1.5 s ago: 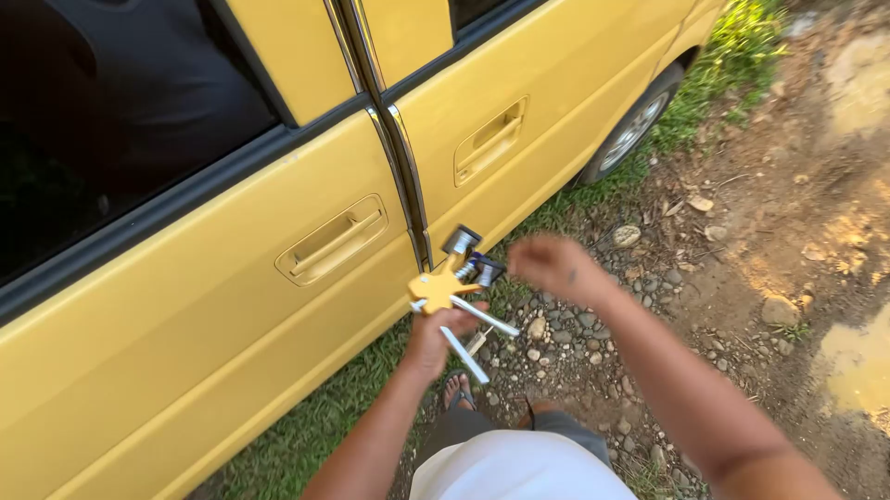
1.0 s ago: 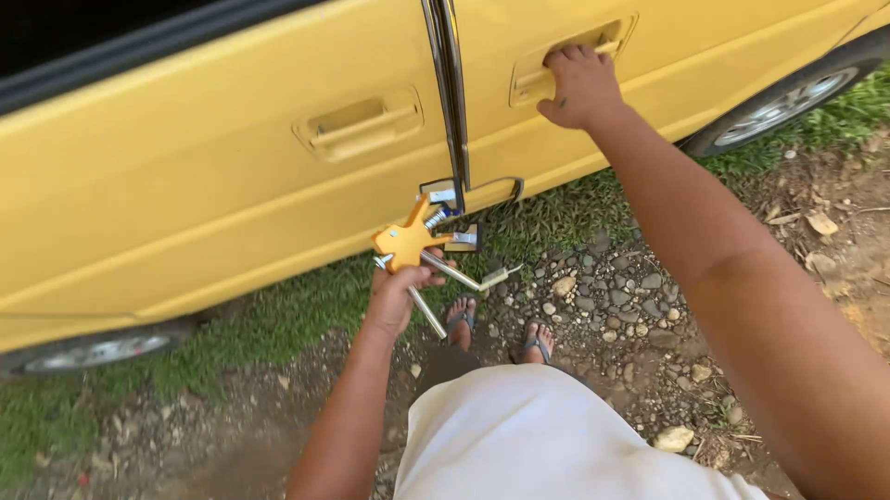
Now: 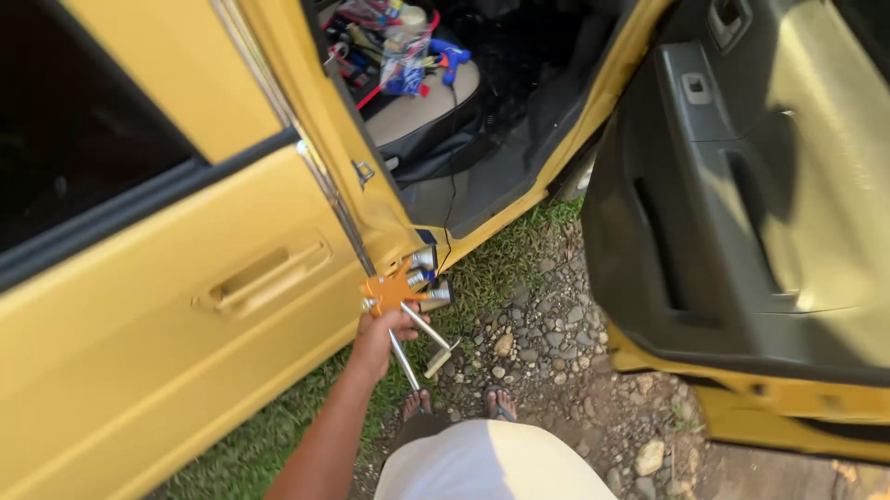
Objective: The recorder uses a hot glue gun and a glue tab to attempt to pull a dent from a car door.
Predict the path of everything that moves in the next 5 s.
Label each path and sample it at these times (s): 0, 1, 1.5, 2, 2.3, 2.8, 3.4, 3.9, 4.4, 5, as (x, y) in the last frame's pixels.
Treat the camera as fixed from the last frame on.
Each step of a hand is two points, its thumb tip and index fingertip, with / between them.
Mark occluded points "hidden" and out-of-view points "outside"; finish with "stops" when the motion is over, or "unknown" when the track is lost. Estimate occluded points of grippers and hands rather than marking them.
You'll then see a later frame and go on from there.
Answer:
gold dent puller with silver handles: (391, 292) (394, 259) (453, 137) (385, 127) (375, 138) (360, 132) (353, 146) (361, 146) (394, 91) (394, 91)
blue hot glue gun: (451, 56) (451, 56) (451, 56) (451, 56) (451, 56) (451, 56) (451, 56) (476, 68) (504, 72) (508, 67)
thin black power cord: (452, 187) (452, 187) (452, 187) (452, 187) (452, 187) (452, 187) (452, 187) (460, 192) (479, 175) hidden
left hand: (402, 313)/(411, 301) (408, 315)/(413, 309) (449, 217)/(446, 211) (373, 172)/(376, 168) (367, 180)/(368, 176) (358, 174)/(358, 168) (345, 172)/(368, 188) (368, 181)/(378, 193) (476, 129)/(471, 130) (509, 102)/(493, 104)
right hand: (774, 425)/(792, 410) (654, 234)/(641, 225) (569, 234)/(564, 232) (475, 123)/(468, 125) (466, 117)/(459, 120) (473, 113)/(466, 116) (460, 97)/(465, 110) (464, 107)/(464, 119) (498, 118)/(497, 126) (501, 124)/(499, 132)

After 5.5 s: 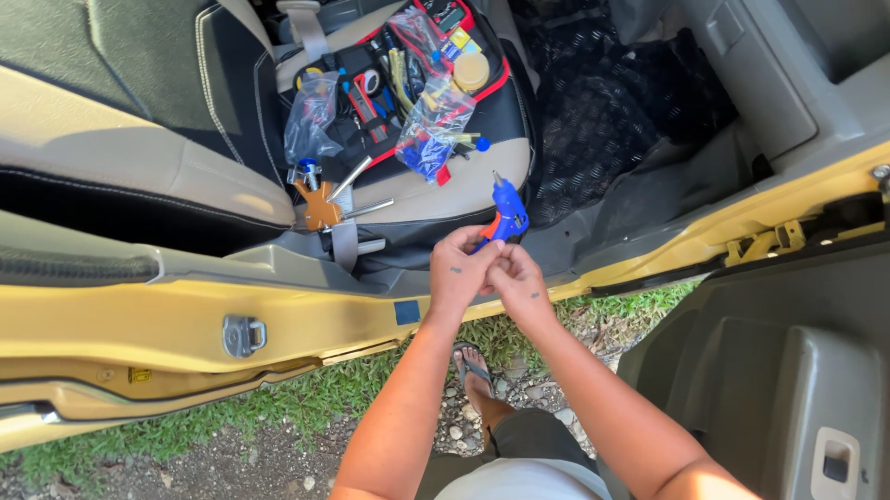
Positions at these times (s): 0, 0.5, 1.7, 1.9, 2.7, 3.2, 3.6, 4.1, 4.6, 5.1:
blue hot glue gun: (508, 212) (516, 221) (519, 236) (525, 232) (574, 195) (570, 187) (568, 185) (566, 187) (543, 169) (519, 143)
clear bag of blue glue tabs: (434, 131) (434, 131) (434, 131) (434, 131) (413, 137) (405, 137) (406, 152) (405, 148) (437, 162) (444, 177)
left hand: (497, 242)/(489, 228) (507, 255)/(503, 241) (418, 264)/(413, 261) (413, 206)/(409, 206) (402, 120)/(397, 116) (384, 131)/(396, 134) (399, 146)/(393, 163) (386, 154)/(406, 127) (425, 135)/(440, 136) (436, 170)/(444, 158)
right hand: (489, 260)/(486, 252) (515, 244)/(487, 227) (507, 255)/(500, 240) (507, 255)/(502, 239) (546, 225)/(548, 212) (543, 216)/(544, 205) (540, 217)/(539, 205) (539, 219)/(538, 207) (512, 191)/(511, 181) (488, 168)/(492, 151)

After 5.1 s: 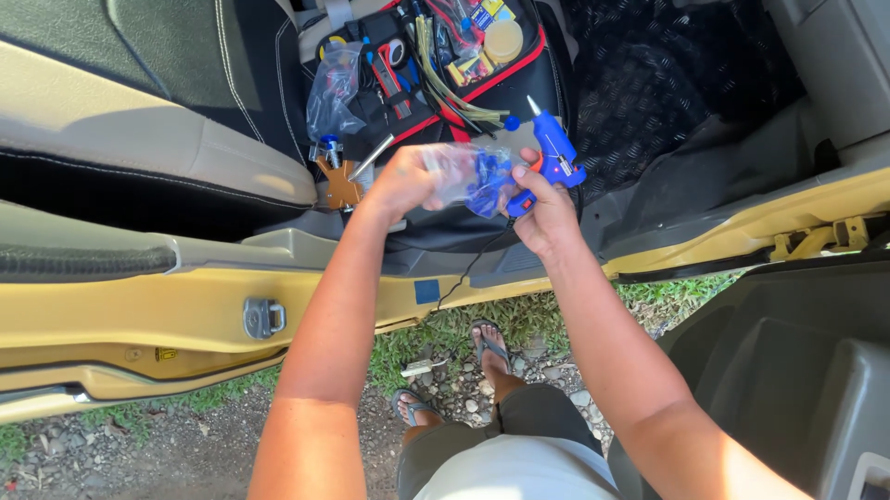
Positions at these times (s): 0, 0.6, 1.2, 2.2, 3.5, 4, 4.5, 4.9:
blue hot glue gun: (556, 153) (561, 151) (582, 150) (588, 182) (41, 476) outside outside outside
clear bag of blue glue tabs: (470, 178) (472, 174) (487, 163) (434, 132) hidden hidden hidden hidden
round blue glue tab: hidden hidden (381, 154) (418, 134) outside outside outside outside
left hand: (461, 170)/(471, 157) (463, 170)/(470, 151) (366, 158)/(373, 146) (416, 140)/(411, 140) outside outside outside outside
right hand: (519, 171)/(526, 152) (527, 169)/(532, 151) (549, 165)/(553, 152) (554, 197)/(556, 186) outside/(56, 489) outside outside outside

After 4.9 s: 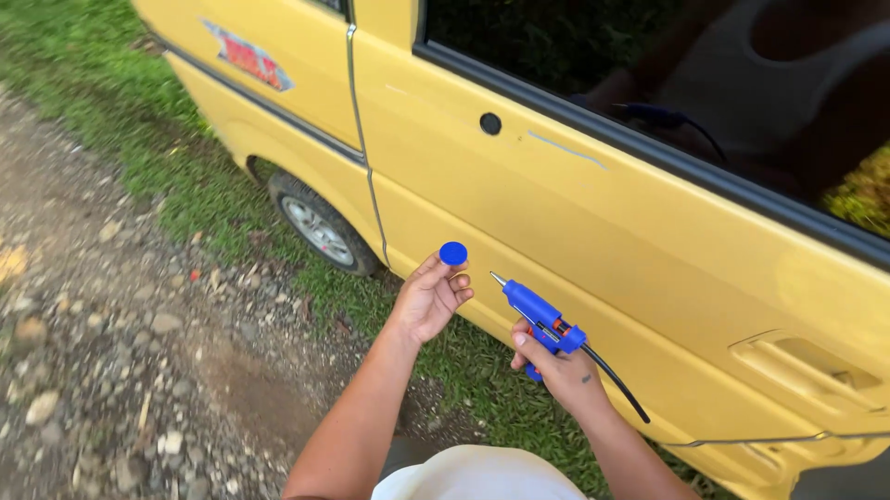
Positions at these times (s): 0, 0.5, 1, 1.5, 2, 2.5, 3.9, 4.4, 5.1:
blue hot glue gun: (542, 317) (482, 276) (480, 308) (479, 309) (474, 304) (479, 301) stops
round blue glue tab: (453, 254) (432, 242) (441, 256) (446, 269) (447, 268) (448, 269) (451, 280) stops
left hand: (447, 261)/(453, 255) (424, 243)/(434, 240) (433, 255)/(442, 252) (438, 268)/(448, 264) (439, 269)/(448, 265) (439, 270)/(449, 266) (442, 279)/(453, 277) stops
right hand: (519, 335)/(517, 334) (453, 282)/(458, 285) (450, 308)/(464, 317) (448, 310)/(463, 318) (447, 308)/(460, 320) (453, 307)/(464, 321) (456, 309)/(476, 311) stops

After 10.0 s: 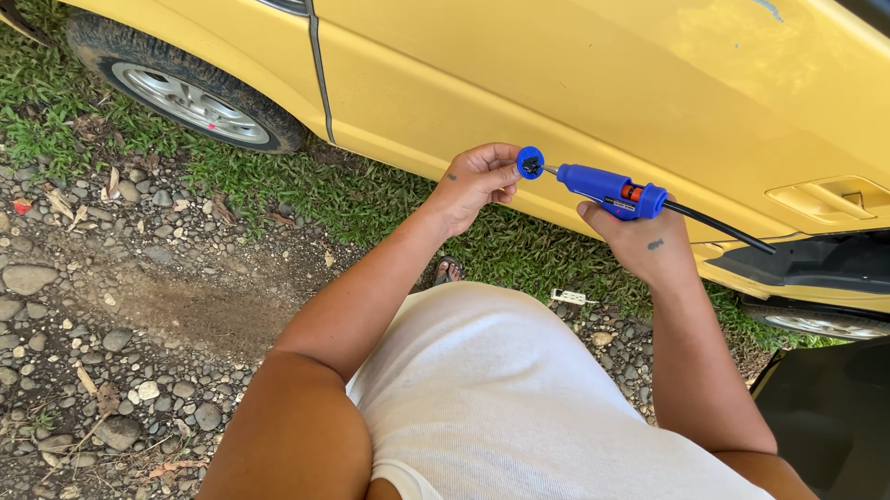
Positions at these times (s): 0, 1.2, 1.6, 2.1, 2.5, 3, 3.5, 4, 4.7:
right hand: (584, 207)/(596, 203) (583, 205)/(596, 196) (586, 207)/(598, 200) (583, 205)/(596, 197) (580, 200)/(590, 185) (577, 199)/(587, 187) (574, 202)/(585, 190) (574, 201)/(583, 189) (575, 203)/(586, 195)

